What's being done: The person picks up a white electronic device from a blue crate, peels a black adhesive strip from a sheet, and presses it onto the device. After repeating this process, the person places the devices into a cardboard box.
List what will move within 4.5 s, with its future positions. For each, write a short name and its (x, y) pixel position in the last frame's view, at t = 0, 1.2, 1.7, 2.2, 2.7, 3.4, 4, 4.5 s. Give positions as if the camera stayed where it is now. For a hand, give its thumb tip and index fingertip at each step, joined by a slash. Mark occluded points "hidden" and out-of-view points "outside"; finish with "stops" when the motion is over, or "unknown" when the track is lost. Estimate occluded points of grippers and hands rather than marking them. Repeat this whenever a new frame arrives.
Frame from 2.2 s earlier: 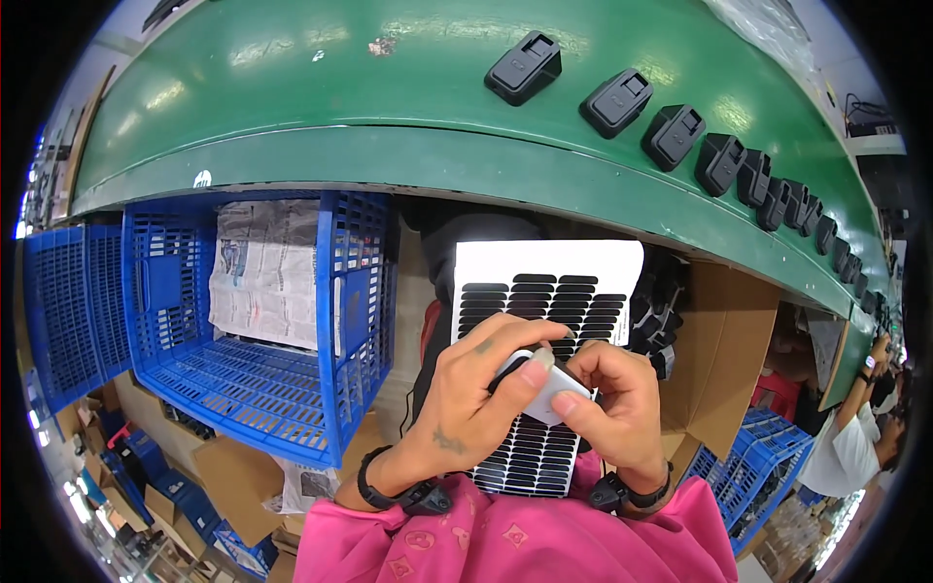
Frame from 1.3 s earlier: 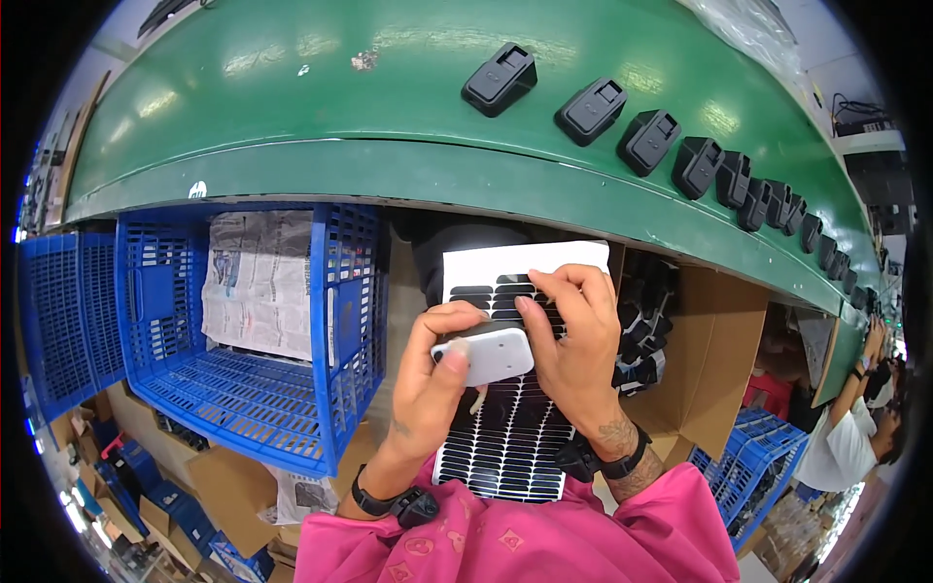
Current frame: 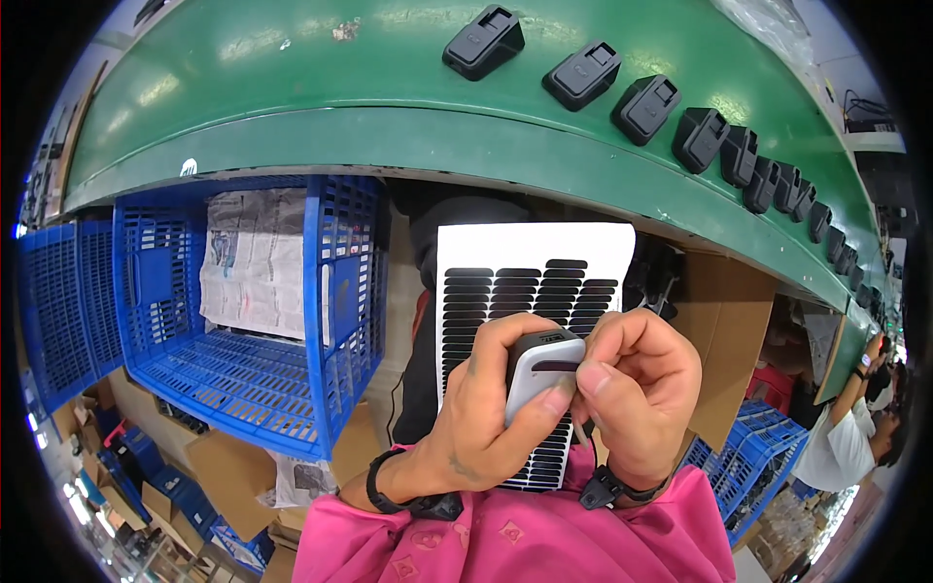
black charger dock with white base: (542, 370) (549, 373) (554, 370) (556, 363) (562, 370) (261, 226) (330, 205) hidden
black adhesive strip: (555, 366) (559, 362) (562, 356) (561, 334) (569, 343) hidden hidden hidden
left hand: (560, 391)/(542, 318) (570, 390)/(547, 320) (574, 385)/(551, 318) (567, 368)/(558, 317) (576, 376)/(562, 318) (284, 226)/(268, 210) (324, 214)/(321, 202) (483, 78)/(467, 8)
right hand: (586, 368)/(591, 357) (587, 361)/(593, 351) (587, 350)/(597, 340) (619, 320)/(590, 311) (609, 325)/(590, 327) (702, 288)/(696, 295) (639, 378)/(638, 381) (671, 337)/(676, 321)

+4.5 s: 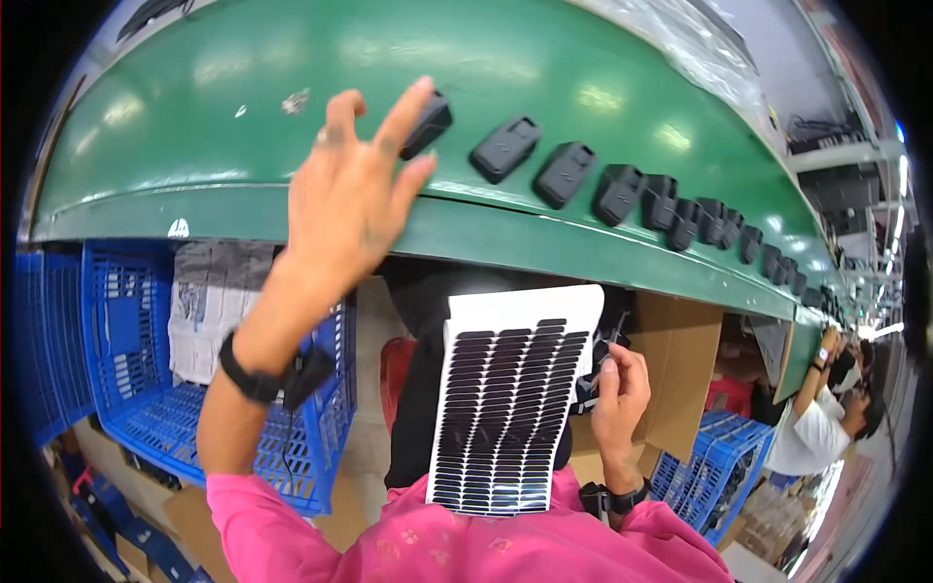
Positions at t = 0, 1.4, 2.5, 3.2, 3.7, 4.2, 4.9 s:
black charger dock with white base: (426, 124) (493, 364) (552, 428) (559, 431) (561, 433) (558, 429) (530, 459)
black adhesive strip: hidden (540, 323) (564, 426) (569, 426) (570, 427) (569, 420) (528, 433)
left hand: (425, 163)/(412, 98) (514, 384)/(489, 312) (564, 446)/(562, 386) (573, 448)/(569, 387) (577, 451)/(572, 390) (573, 445)/(565, 387) (541, 468)/(529, 398)
right hand: (608, 365)/(611, 350) (559, 328)/(569, 326) (596, 417)/(597, 416) (602, 417)/(604, 416) (594, 423)/(601, 415) (591, 416)/(605, 415) (554, 465)/(561, 442)

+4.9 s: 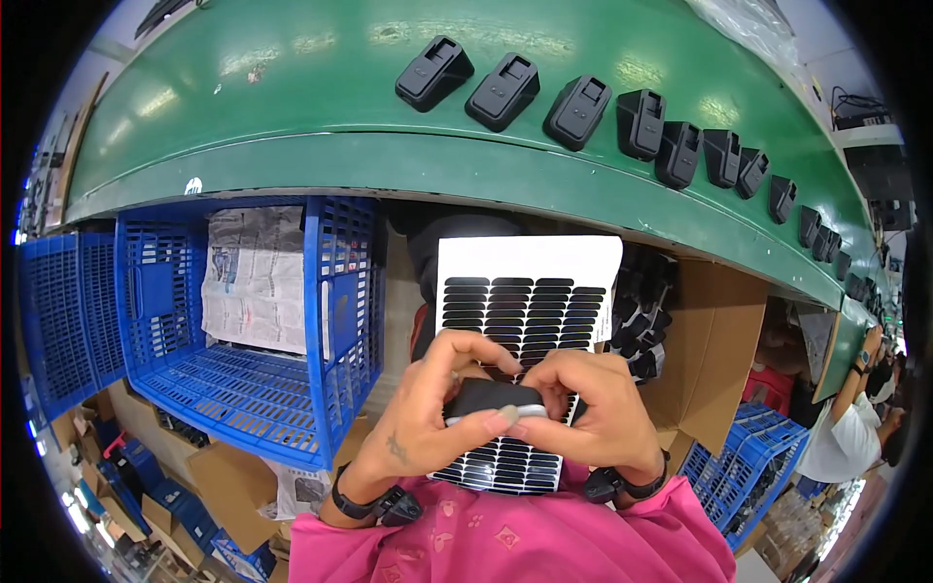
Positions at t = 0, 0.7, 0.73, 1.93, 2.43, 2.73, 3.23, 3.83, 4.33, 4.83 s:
black charger dock with white base: (496, 404) (468, 341) (468, 342) (538, 407) (538, 404) (537, 402) (539, 397) (538, 401) (519, 380) (267, 241)
black adhesive strip: (485, 369) (456, 380) (456, 381) hidden hidden hidden hidden (536, 449) (515, 426) hidden
black adhesive strip: (513, 281) (510, 283) (510, 284) (553, 408) (550, 406) (550, 400) (548, 386) (545, 374) (524, 347) hidden
left hand: (501, 413)/(500, 336) (433, 330)/(471, 301) (433, 329)/(472, 301) (544, 429)/(542, 359) (547, 426)/(539, 357) (548, 426)/(539, 357) (547, 411)/(545, 350) (523, 393)/(542, 341) (476, 351)/(527, 330) (283, 239)/(274, 232)
right hand: (521, 414)/(534, 389) (529, 303)/(536, 286) (530, 301)/(537, 288) (580, 403)/(586, 393) (577, 399)/(583, 394) (575, 395)/(583, 387) (570, 390)/(582, 381) (574, 396)/(584, 339) (582, 335)/(550, 331) (716, 285)/(700, 293)

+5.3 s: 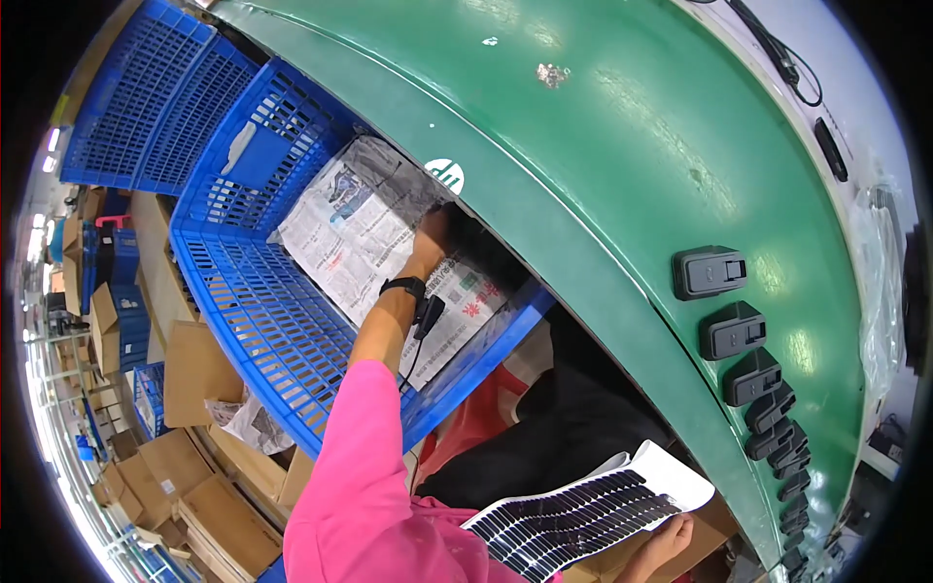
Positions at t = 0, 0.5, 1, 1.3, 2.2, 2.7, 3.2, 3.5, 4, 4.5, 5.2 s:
black charger dock with white base: (709, 273) (709, 273) (707, 281) (607, 520) (616, 507) (621, 511) (616, 563) (614, 572) stops
black adhesive strip: hidden hidden hidden hidden (654, 495) (656, 513) (638, 578) outside outside outside (632, 582)
left hand: (451, 228)/(449, 214) (578, 332)/(595, 292) (743, 258)/(734, 228) (629, 541)/(648, 495) (639, 525)/(647, 486) (643, 528)/(652, 488) (629, 582)/(649, 546) outside/(644, 555) stops
right hand: (681, 511)/(671, 510) (657, 520)/(646, 523) (633, 511)/(674, 503) (641, 505)/(666, 499) (650, 509)/(665, 504) (656, 527)/(666, 530) outside outside outside outside outside

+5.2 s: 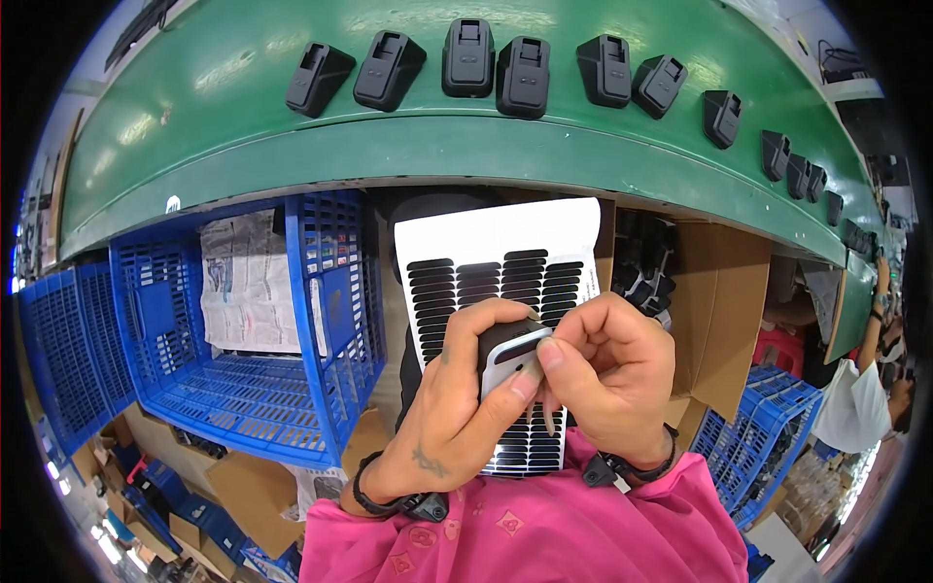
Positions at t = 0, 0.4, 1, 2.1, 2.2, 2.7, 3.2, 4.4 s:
black charger dock with white base: (513, 360) (502, 337) (505, 395) (402, 329) (399, 330) (481, 389) (491, 402) (502, 405)
black adhesive strip: (516, 350) (501, 309) hidden (404, 371) (409, 373) hidden hidden hidden
black adhesive strip: hidden hidden hidden hidden (459, 281) (505, 381) (517, 395) (526, 394)
left hand: (529, 373)/(514, 307) (505, 331)/(502, 278) (492, 395)/(504, 312) (345, 325)/(394, 286) (351, 328)/(396, 285) (490, 412)/(483, 331) (511, 420)/(504, 355) (522, 419)/(508, 358)
right hand: (543, 346)/(553, 347) (571, 319)/(574, 321) (524, 400)/(538, 379) (465, 283)/(475, 279) (479, 293)/(488, 286) (527, 392)/(539, 378) (542, 405)/(553, 392) (549, 401)/(557, 391)

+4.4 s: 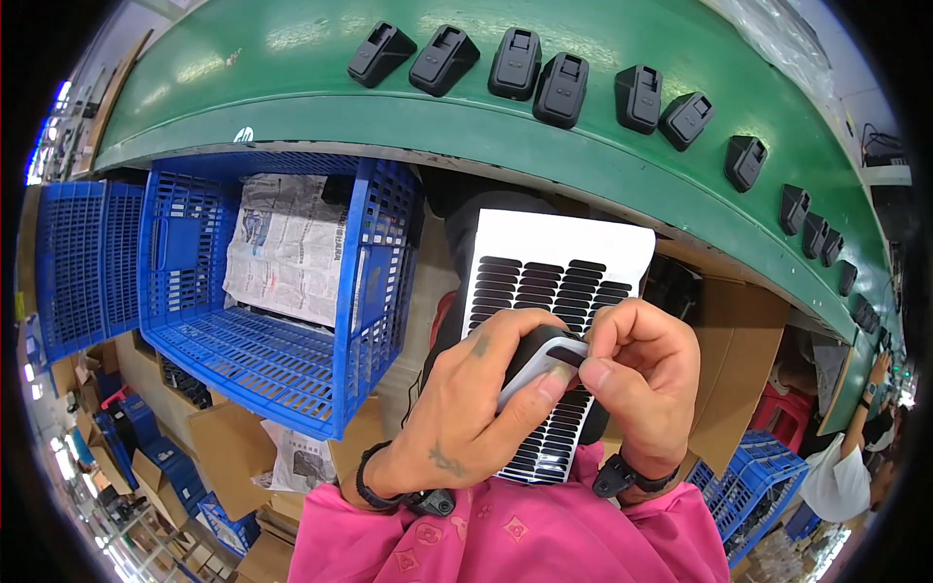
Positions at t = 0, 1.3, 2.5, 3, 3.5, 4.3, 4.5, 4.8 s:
black charger dock with white base: (541, 364) (542, 353) (431, 291) (289, 206) (296, 217) hidden hidden hidden
black charger dock with white base: (380, 54) (380, 54) (380, 54) (380, 54) (380, 54) (359, 37) (341, 78) (508, 259)
black adhesive strip: (566, 356) (558, 334) hidden hidden hidden hidden hidden hidden
black adhesive strip: hidden hidden hidden hidden hidden (587, 264) (587, 264) (607, 288)
left hand: (559, 378)/(553, 324) (533, 347)/(549, 318) (431, 261)/(448, 266) (301, 193)/(295, 199) (312, 214)/(309, 201) (363, 40)/(342, 12) (330, 63)/(332, 46) (533, 278)/(504, 194)
right hand: (586, 364)/(593, 357) (571, 346)/(586, 343) (480, 290)/(492, 301) (647, 257)/(645, 280) (694, 286)/(686, 304) (580, 294)/(612, 259) (589, 288)/(613, 272) (614, 309)/(625, 311)

